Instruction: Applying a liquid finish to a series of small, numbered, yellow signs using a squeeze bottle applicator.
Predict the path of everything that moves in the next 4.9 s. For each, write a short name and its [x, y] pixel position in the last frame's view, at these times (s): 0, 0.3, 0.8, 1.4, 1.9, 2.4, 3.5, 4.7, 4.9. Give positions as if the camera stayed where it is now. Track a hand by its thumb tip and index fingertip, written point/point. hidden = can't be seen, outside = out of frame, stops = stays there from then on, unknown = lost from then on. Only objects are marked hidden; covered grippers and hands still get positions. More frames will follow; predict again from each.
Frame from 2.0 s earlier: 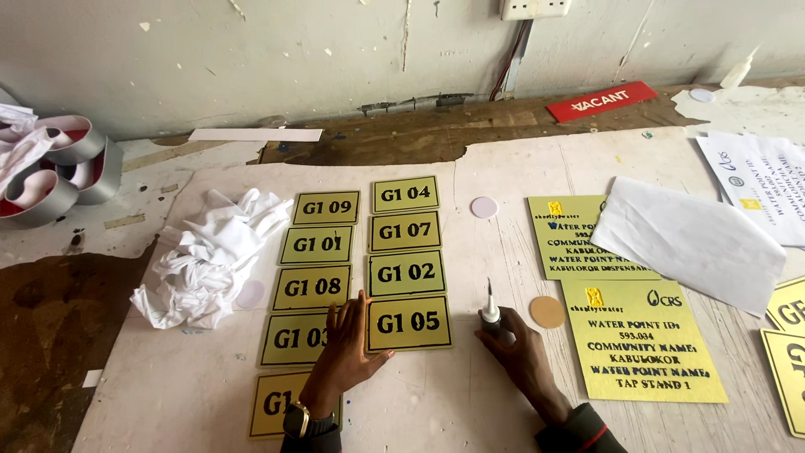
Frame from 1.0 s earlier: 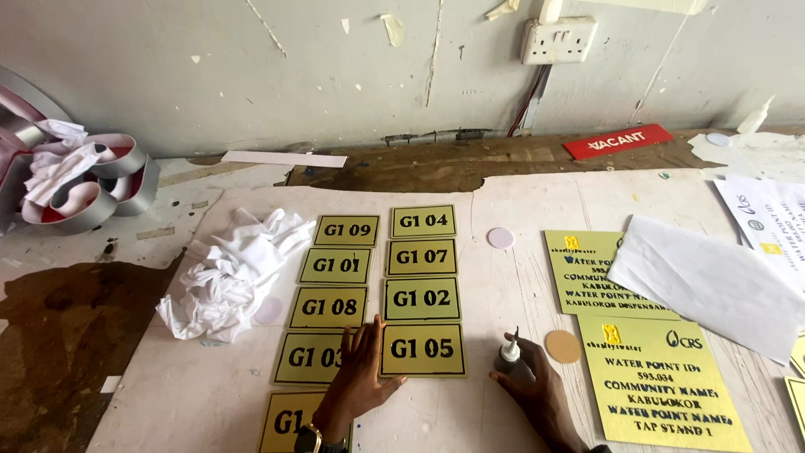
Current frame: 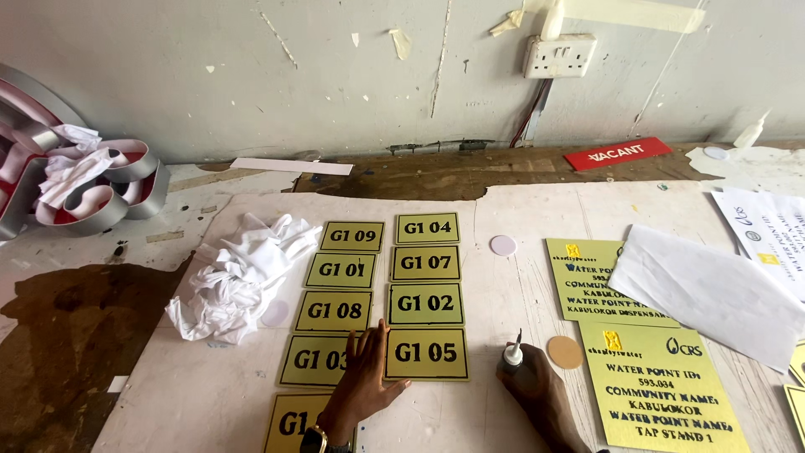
left hand: [410, 384]/[382, 321] [411, 385]/[378, 320] [375, 341]/[354, 307] [363, 341]/[359, 324] [295, 337]/[290, 324] [374, 354]/[373, 337] [393, 374]/[390, 361] [383, 365]/[381, 380] [389, 368]/[380, 379]

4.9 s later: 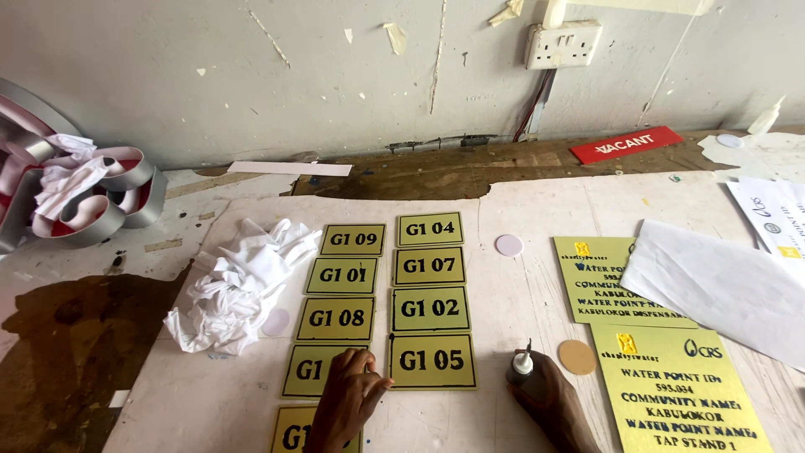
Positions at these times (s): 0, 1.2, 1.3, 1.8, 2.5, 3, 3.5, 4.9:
left hand: [394, 380]/[386, 390] [393, 378]/[378, 387] [394, 377]/[381, 382] [402, 391]/[401, 383] outside outside outside outside
right hand: [513, 384]/[524, 359] [516, 385]/[524, 360] [515, 386]/[525, 359] [518, 390]/[526, 358] outside outside outside outside

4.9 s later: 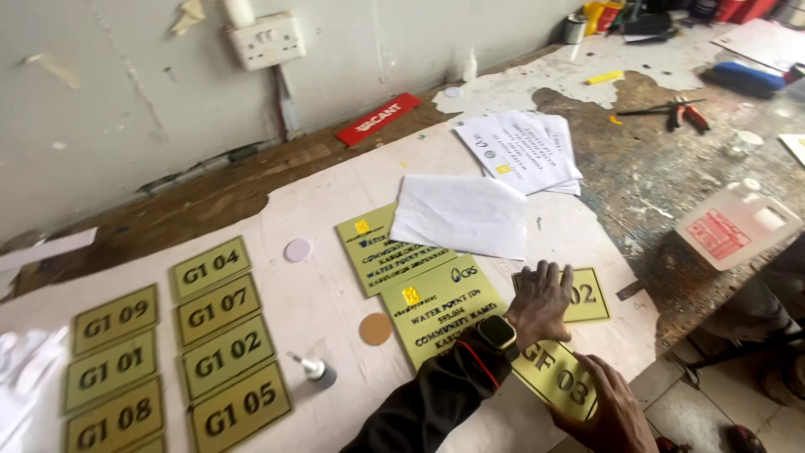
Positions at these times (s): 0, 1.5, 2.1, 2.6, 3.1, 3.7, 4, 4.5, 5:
dark squeeze bottle with white nozzle: [318, 371] [318, 371] [318, 371] [318, 371] [318, 371] [316, 379] [269, 411] [261, 449] [266, 448]
yellow sign marked GF 02: [562, 296] outside outside outside outside stops
yellow sign marked GF 03: [555, 372] outside outside outside outside stops
left hand: [566, 338]/[567, 267] outside outside outside outside outside outside outside outside
right hand: [549, 412]/[574, 355] outside/[348, 442] outside/[343, 425] outside/[337, 426] [348, 438]/[347, 360] [312, 402]/[313, 375] [273, 417]/[253, 407] [270, 443]/[260, 452] [263, 445]/[259, 446]

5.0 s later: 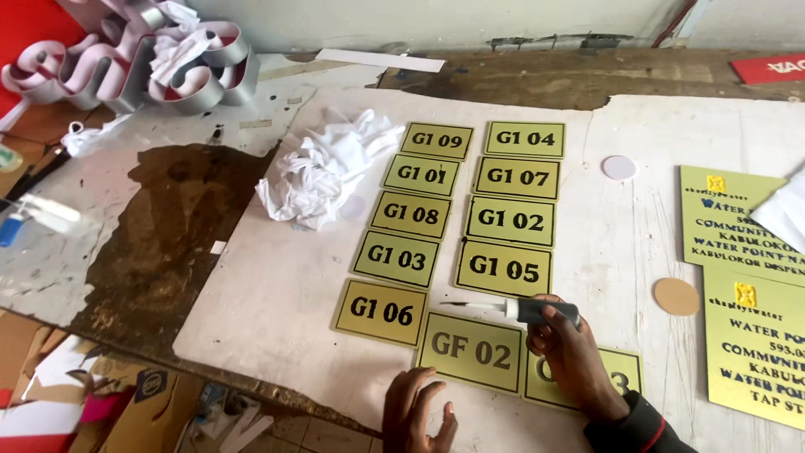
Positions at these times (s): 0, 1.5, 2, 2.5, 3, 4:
dark squeeze bottle with white nozzle: [538, 311] [524, 326] [523, 329] [525, 329] [523, 331] [519, 337]
left hand: [447, 403]/[443, 387] [425, 386]/[427, 367] [424, 386]/[428, 370] [424, 385]/[429, 369] [430, 381]/[429, 372] [427, 381]/[426, 382]
right hand: [547, 307]/[533, 305] [519, 323]/[520, 322] [517, 325]/[519, 323] [517, 323]/[519, 324] [515, 327]/[518, 324] [510, 336]/[514, 329]

